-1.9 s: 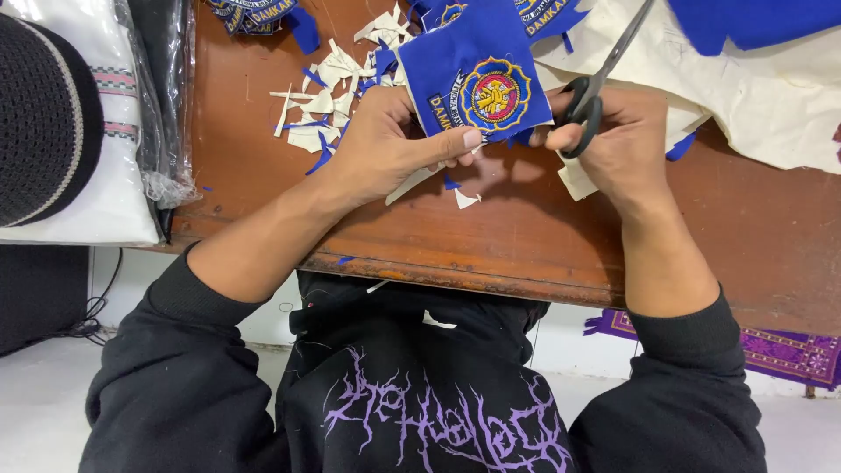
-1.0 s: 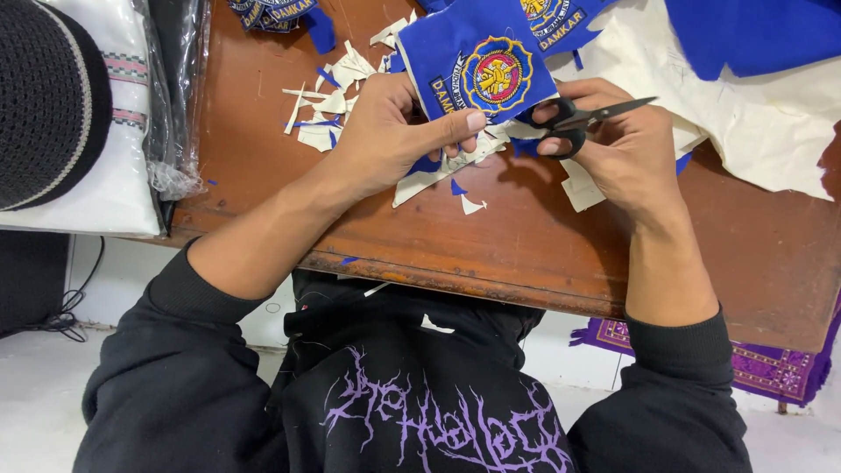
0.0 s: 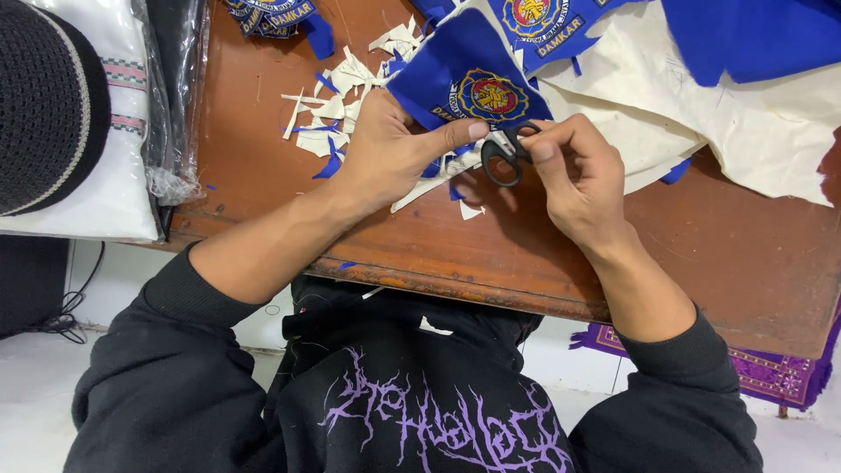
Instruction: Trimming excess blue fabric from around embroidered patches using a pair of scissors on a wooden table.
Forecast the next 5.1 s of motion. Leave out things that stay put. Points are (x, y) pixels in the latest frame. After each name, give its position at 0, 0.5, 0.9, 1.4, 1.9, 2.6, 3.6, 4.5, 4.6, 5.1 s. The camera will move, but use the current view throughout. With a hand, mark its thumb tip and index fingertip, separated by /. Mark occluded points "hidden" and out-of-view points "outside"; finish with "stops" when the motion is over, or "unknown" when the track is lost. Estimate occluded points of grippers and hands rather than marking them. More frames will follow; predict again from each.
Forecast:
blue embroidered DAMKAR patch: (473, 79) (476, 89) (469, 65) (450, 43) (473, 5) (477, 22) (514, 64) stops
black-handled scissors: (501, 139) (491, 163) (502, 156) (555, 116) (540, 149) (519, 171) (523, 166) stops
left hand: (489, 128)/(488, 120) (489, 144)/(482, 133) (479, 128)/(486, 110) (463, 101)/(468, 85) (477, 55)/(451, 97) (476, 84)/(444, 124) (489, 112)/(474, 142) (491, 117)/(485, 140) (490, 120)/(486, 146) (491, 119)/(485, 150)
right hand: (538, 143)/(532, 149) (507, 184)/(492, 171) (506, 208)/(493, 187) (531, 167)/(523, 159) (555, 202)/(531, 203) (514, 214)/(529, 213) (522, 210)/(541, 216) (529, 207)/(528, 216) (530, 206)/(528, 217) (542, 200)/(532, 225)

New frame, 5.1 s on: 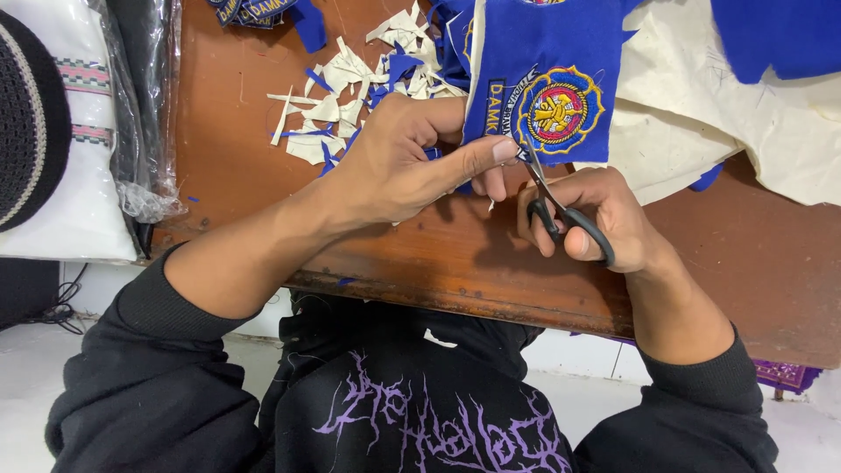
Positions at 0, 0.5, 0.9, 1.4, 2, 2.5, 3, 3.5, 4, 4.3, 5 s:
blue embroidered DAMKAR patch: (547, 84) (548, 86) (549, 84) (551, 81) (549, 83) (542, 82) (543, 92) (545, 101) (541, 103) stops
left hand: (511, 148)/(502, 179) (515, 151)/(503, 179) (515, 150)/(501, 180) (510, 145)/(499, 165) (505, 140)/(495, 159) (507, 143)/(497, 166) (510, 151)/(490, 182) (512, 156)/(493, 190) stops
right hand: (568, 243)/(550, 254) (567, 246)/(549, 255) (569, 244)/(559, 255) (552, 245)/(555, 249) (547, 240)/(557, 246) (550, 242)/(550, 247) (551, 246)/(546, 249) (560, 250)/(541, 252) (554, 257)/(538, 252) (552, 257)/(537, 252) (558, 249)/(532, 247)

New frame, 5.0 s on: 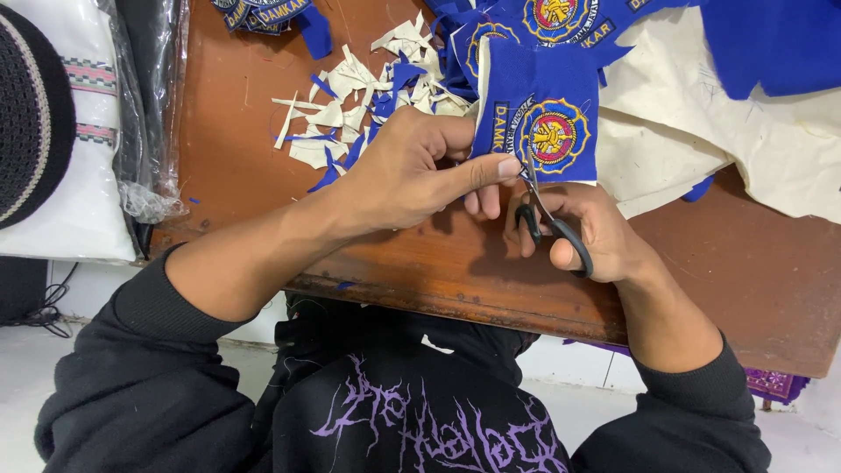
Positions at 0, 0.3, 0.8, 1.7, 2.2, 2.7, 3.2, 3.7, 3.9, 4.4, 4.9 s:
blue embroidered DAMKAR patch: (540, 113) (539, 110) (531, 86) (545, 96) (530, 109) (493, 149) (509, 192) (498, 173) (498, 164) (491, 177) (488, 187)
black-handled scissors: (540, 204) (539, 203) (533, 196) (637, 167) (606, 202) (571, 210) (630, 173) (612, 141) (558, 161) (558, 176) (559, 208)
left hand: (516, 167)/(496, 198) (516, 165)/(495, 199) (515, 149)/(503, 167) (521, 159)/(511, 182) (522, 175)/(515, 198) (508, 132)/(518, 84) (515, 200)/(519, 182) (526, 171)/(534, 154) (522, 160)/(532, 134) (524, 167)/(530, 144) (518, 185)/(516, 164)
right hand: (559, 255)/(531, 253) (554, 254)/(531, 254) (526, 247)/(519, 236) (556, 163)/(569, 143) (555, 172)/(574, 179) (528, 201)/(561, 214) (560, 169)/(569, 169) (554, 160)/(562, 165) (523, 192)/(550, 194) (520, 202)/(556, 202) (532, 254)/(548, 235)

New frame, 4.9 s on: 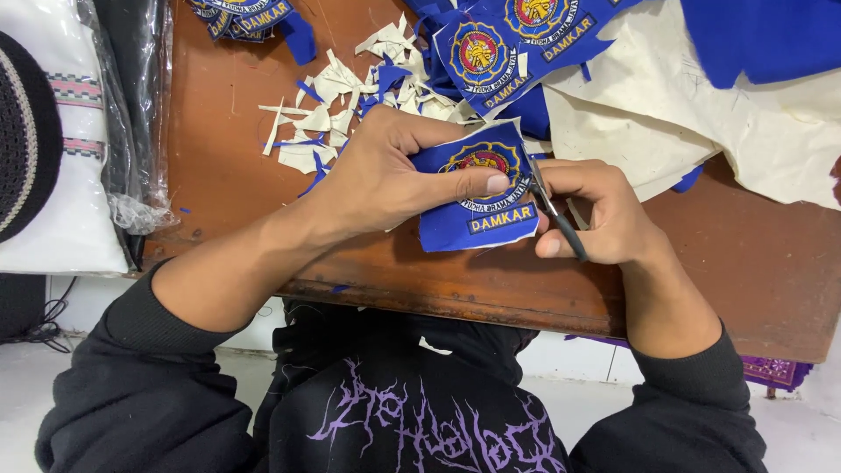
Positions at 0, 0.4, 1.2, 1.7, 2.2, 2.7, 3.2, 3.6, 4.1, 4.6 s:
blue embroidered DAMKAR patch: (474, 185) (473, 184) (472, 184) (469, 185) (473, 195) (473, 190) (474, 191) (473, 192) (473, 191) (490, 143)
black-handled scissors: (547, 204) (551, 210) (546, 211) (547, 208) (545, 220) (544, 222) (543, 222) (543, 223) (543, 223) (554, 194)
left hand: (503, 182)/(502, 161) (501, 184)/(503, 155) (502, 183)/(505, 163) (500, 183)/(468, 192) (501, 195)/(494, 195) (498, 186)/(495, 189) (500, 181)/(487, 196) (498, 182)/(477, 203) (500, 182)/(477, 203) (480, 131)/(473, 98)
right hand: (522, 251)/(538, 231) (539, 255)/(554, 240) (539, 266)/(554, 250) (533, 250)/(572, 235) (561, 258)/(522, 253) (550, 256)/(523, 248) (554, 258)/(527, 251) (551, 261)/(526, 251) (551, 263)/(522, 251) (551, 245)/(545, 239)

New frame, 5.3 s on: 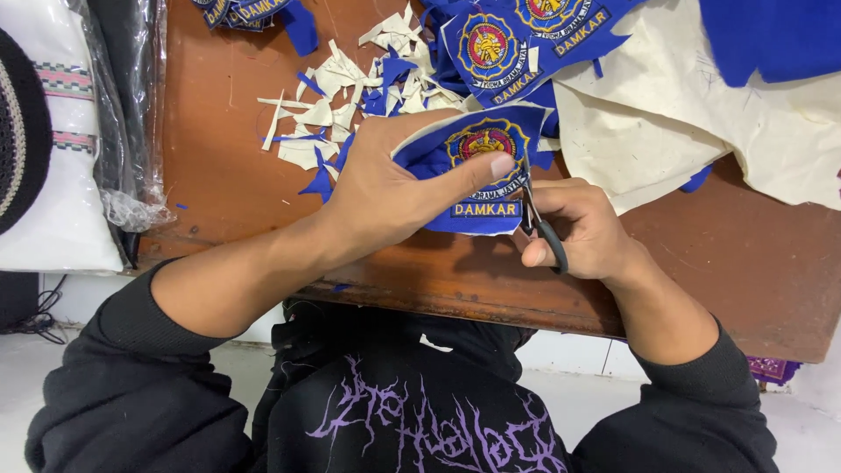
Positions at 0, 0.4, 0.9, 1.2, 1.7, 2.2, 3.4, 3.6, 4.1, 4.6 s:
left hand: (506, 159)/(488, 167) (502, 160)/(467, 182) (500, 153)/(464, 184) (499, 156)/(458, 191) (500, 159)/(479, 180) (499, 162)/(466, 178) (502, 162)/(468, 194) (501, 164)/(471, 196) (504, 168)/(453, 207) (504, 174)/(468, 195)
right hand: (526, 259)/(516, 237) (535, 254)/(510, 242) (540, 244)/(521, 246) (533, 244)/(522, 241) (533, 249)/(516, 240) (540, 257)/(532, 246) (536, 254)/(521, 246) (535, 253)/(517, 246) (535, 258)/(515, 247) (538, 264)/(525, 250)

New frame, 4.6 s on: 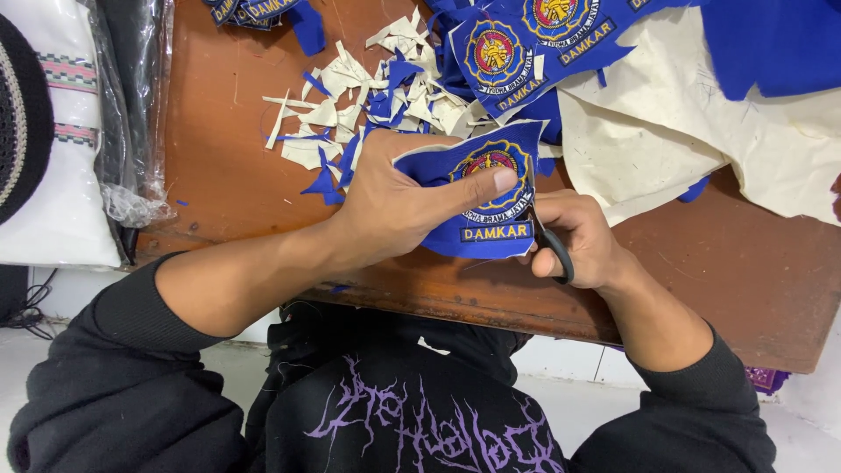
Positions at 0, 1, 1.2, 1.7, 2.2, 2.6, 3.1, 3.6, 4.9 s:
blue embroidered DAMKAR patch: (480, 188) (484, 194) (484, 192) (474, 191) (486, 197) (484, 205) (484, 213) stops
left hand: (510, 179)/(473, 200) (511, 182)/(498, 196) (510, 183)/(505, 187) (509, 166)/(491, 169) (510, 172)/(491, 202) (506, 171)/(491, 190) (503, 177)/(451, 198) (503, 182)/(442, 205) (506, 180)/(495, 193)
right hand: (540, 269)/(527, 255) (543, 270)/(497, 232) (542, 267)/(510, 238) (522, 259)/(501, 237) (545, 260)/(504, 248) (507, 248)/(491, 220) (513, 261)/(498, 234) (516, 264)/(502, 233) (527, 259)/(511, 255)

